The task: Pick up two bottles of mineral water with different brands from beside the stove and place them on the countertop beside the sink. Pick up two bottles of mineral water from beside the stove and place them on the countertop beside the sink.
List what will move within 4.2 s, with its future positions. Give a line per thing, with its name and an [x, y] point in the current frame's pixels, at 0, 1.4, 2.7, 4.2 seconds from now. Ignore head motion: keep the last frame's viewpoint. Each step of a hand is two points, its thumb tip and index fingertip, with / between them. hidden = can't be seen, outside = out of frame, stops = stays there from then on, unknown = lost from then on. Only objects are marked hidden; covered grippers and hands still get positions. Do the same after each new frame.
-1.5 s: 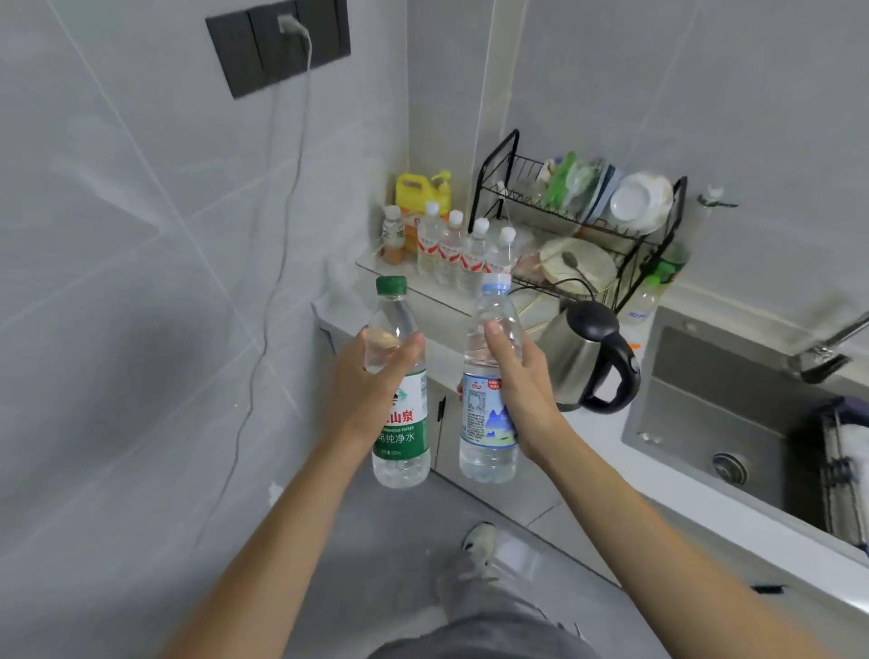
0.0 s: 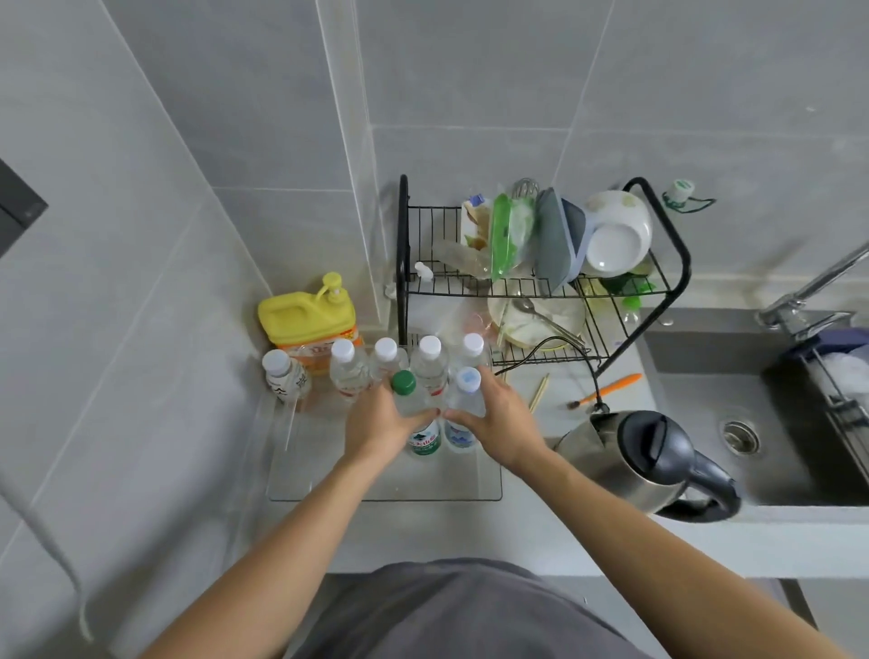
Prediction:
water bottle with green cap and green-white label: [415, 414] [429, 419] [426, 389] hidden
left hand: [441, 409]/[410, 393] [429, 406]/[433, 382] [567, 364]/[565, 302] unknown
right hand: [444, 413]/[462, 386] [459, 401]/[461, 371] [573, 377]/[609, 333] unknown

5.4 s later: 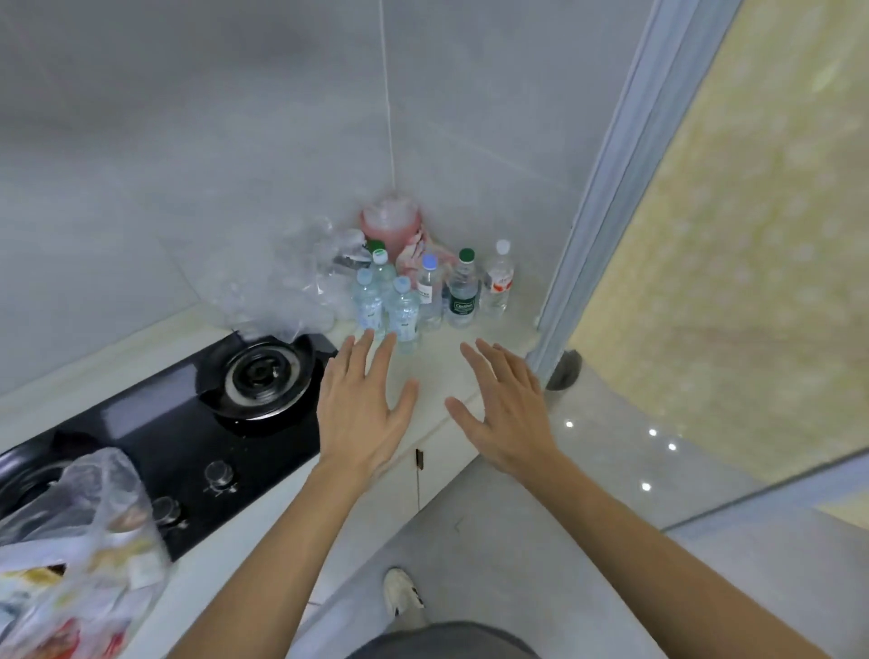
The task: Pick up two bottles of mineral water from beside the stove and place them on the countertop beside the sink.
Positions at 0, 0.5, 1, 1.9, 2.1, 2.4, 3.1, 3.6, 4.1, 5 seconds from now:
light blue water bottle: [368, 304] [368, 304] [366, 304] [375, 333] [379, 338] [364, 336] [244, 369] outside hidden hidden
light blue water bottle: [403, 312] [403, 312] [401, 314] [419, 326] [416, 327] [409, 315] [290, 309] [133, 647] hidden hidden
left hand: [411, 378]/[385, 336] [376, 316]/[353, 285] [384, 306]/[362, 284] [395, 330]/[375, 314] [399, 338]/[380, 323] [384, 327]/[365, 313] [258, 329]/[242, 335] outside unknown
right hand: [451, 395]/[467, 346] [405, 315]/[417, 278] [404, 321]/[405, 289] [413, 336]/[413, 306] [410, 339]/[411, 310] [403, 322]/[405, 298] [286, 291]/[263, 290] outside unknown

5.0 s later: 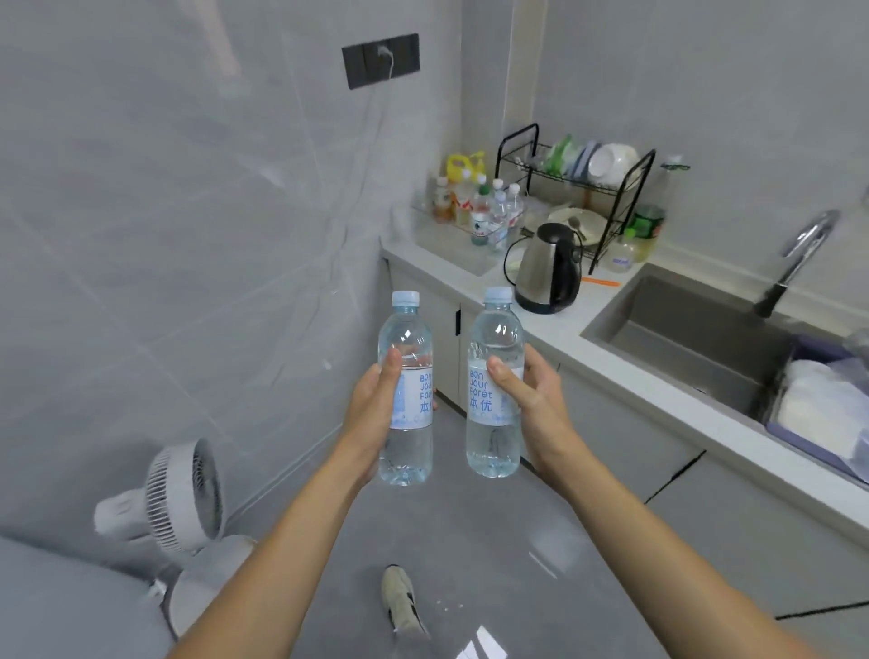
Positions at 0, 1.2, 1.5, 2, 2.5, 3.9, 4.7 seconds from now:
light blue water bottle: [406, 390] [433, 158] [440, 158] [440, 193] [443, 190] stops
light blue water bottle: [494, 385] [464, 159] [462, 163] [451, 188] stops
left hand: [399, 348]/[426, 365] [444, 172]/[435, 161] [451, 174]/[445, 163] [445, 209]/[448, 197] [447, 208]/[451, 196] [451, 189]/[454, 183] [445, 192]/[454, 188]
right hand: [490, 363]/[488, 350] [460, 163]/[470, 163] [456, 174]/[472, 170] [444, 204]/[466, 189] [448, 210]/[461, 197] [464, 191]/[468, 185] [467, 192]/[470, 186]

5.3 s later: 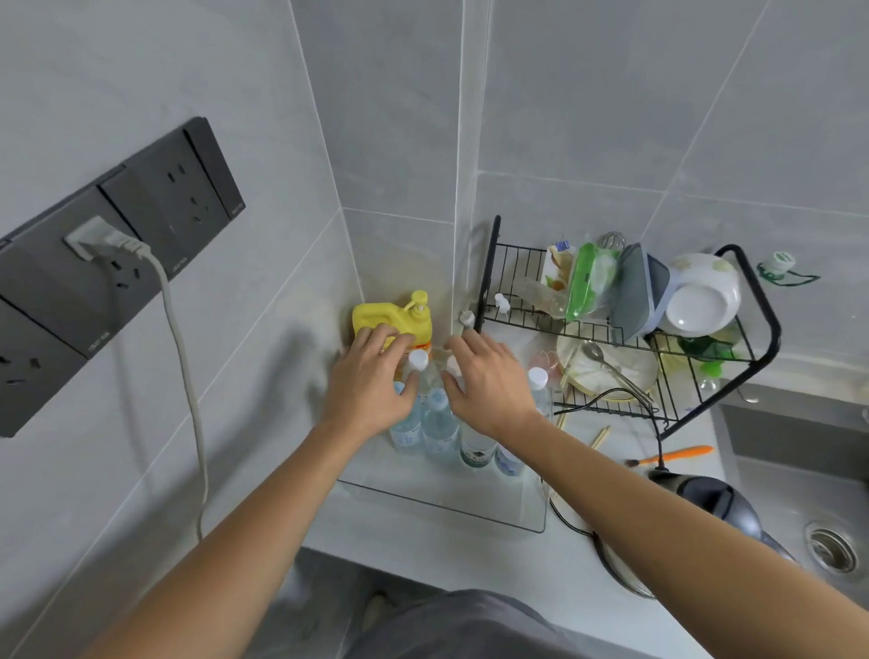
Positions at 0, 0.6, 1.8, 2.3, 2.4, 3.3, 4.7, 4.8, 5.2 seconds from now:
left hand: [412, 373]/[409, 348] [601, 376]/[601, 316] unknown
right hand: [450, 379]/[453, 358] [632, 387]/[686, 343] unknown

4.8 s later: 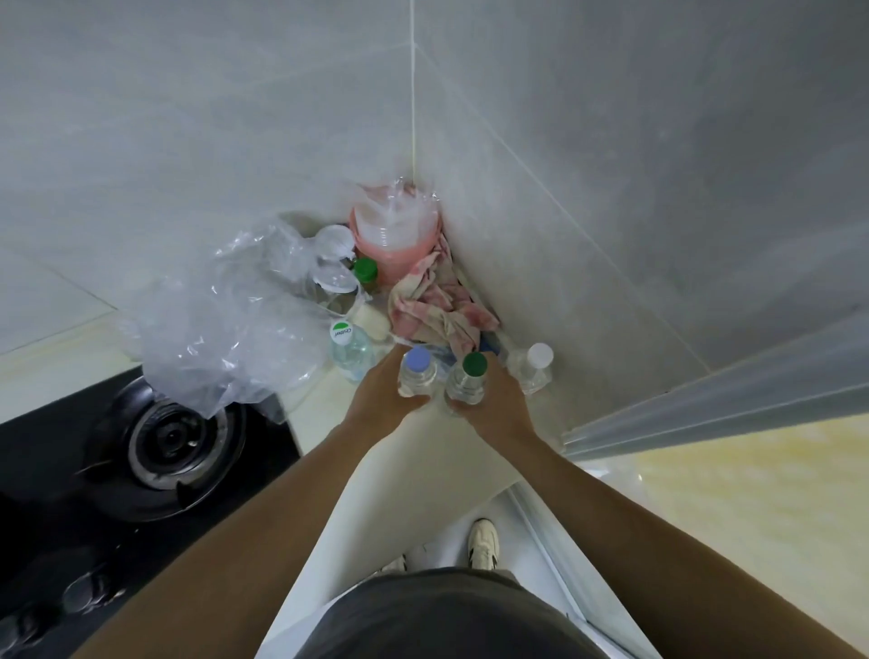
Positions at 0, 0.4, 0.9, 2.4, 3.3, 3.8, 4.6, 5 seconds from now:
water bottle with blue cap and white label: [418, 376] [398, 399] [308, 529] hidden hidden hidden hidden hidden
C'estbon water bottle with dark green label: [468, 380] [460, 393] [401, 448] hidden hidden hidden hidden hidden
left hand: [430, 398]/[420, 361] [417, 416]/[401, 382] [317, 520]/[292, 512] unknown
right hand: [443, 404]/[467, 372] [437, 412]/[456, 370] [384, 463]/[391, 418] unknown

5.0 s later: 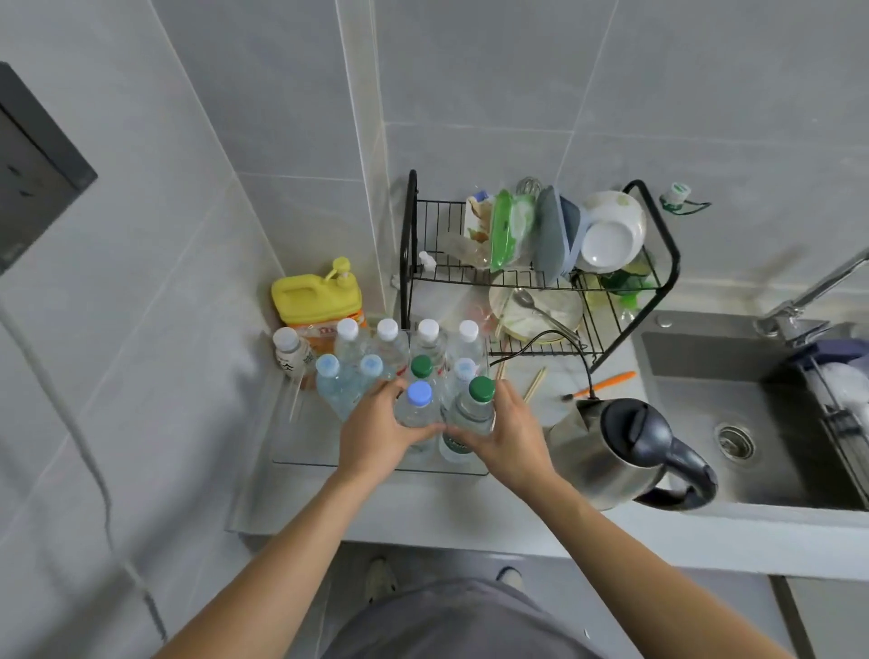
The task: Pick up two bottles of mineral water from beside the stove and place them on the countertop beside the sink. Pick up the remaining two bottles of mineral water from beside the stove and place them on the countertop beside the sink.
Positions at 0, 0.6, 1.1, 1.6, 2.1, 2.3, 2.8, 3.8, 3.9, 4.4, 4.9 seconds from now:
C'estbon water bottle with dark green label: [468, 419] [463, 430] [466, 427] [463, 427] [461, 428] [460, 428] [458, 440] hidden hidden hidden hidden
left hand: [453, 424]/[419, 392] [434, 427]/[421, 403] [428, 425]/[425, 407] [427, 423]/[426, 401] [426, 425]/[426, 406] [428, 427]/[425, 405] [491, 370]/[482, 331] unknown
right hand: [445, 428]/[478, 402] [452, 449]/[460, 406] [456, 424]/[466, 402] [452, 424]/[473, 408] [458, 424]/[463, 405] [456, 426]/[464, 406] [521, 397]/[534, 372] unknown

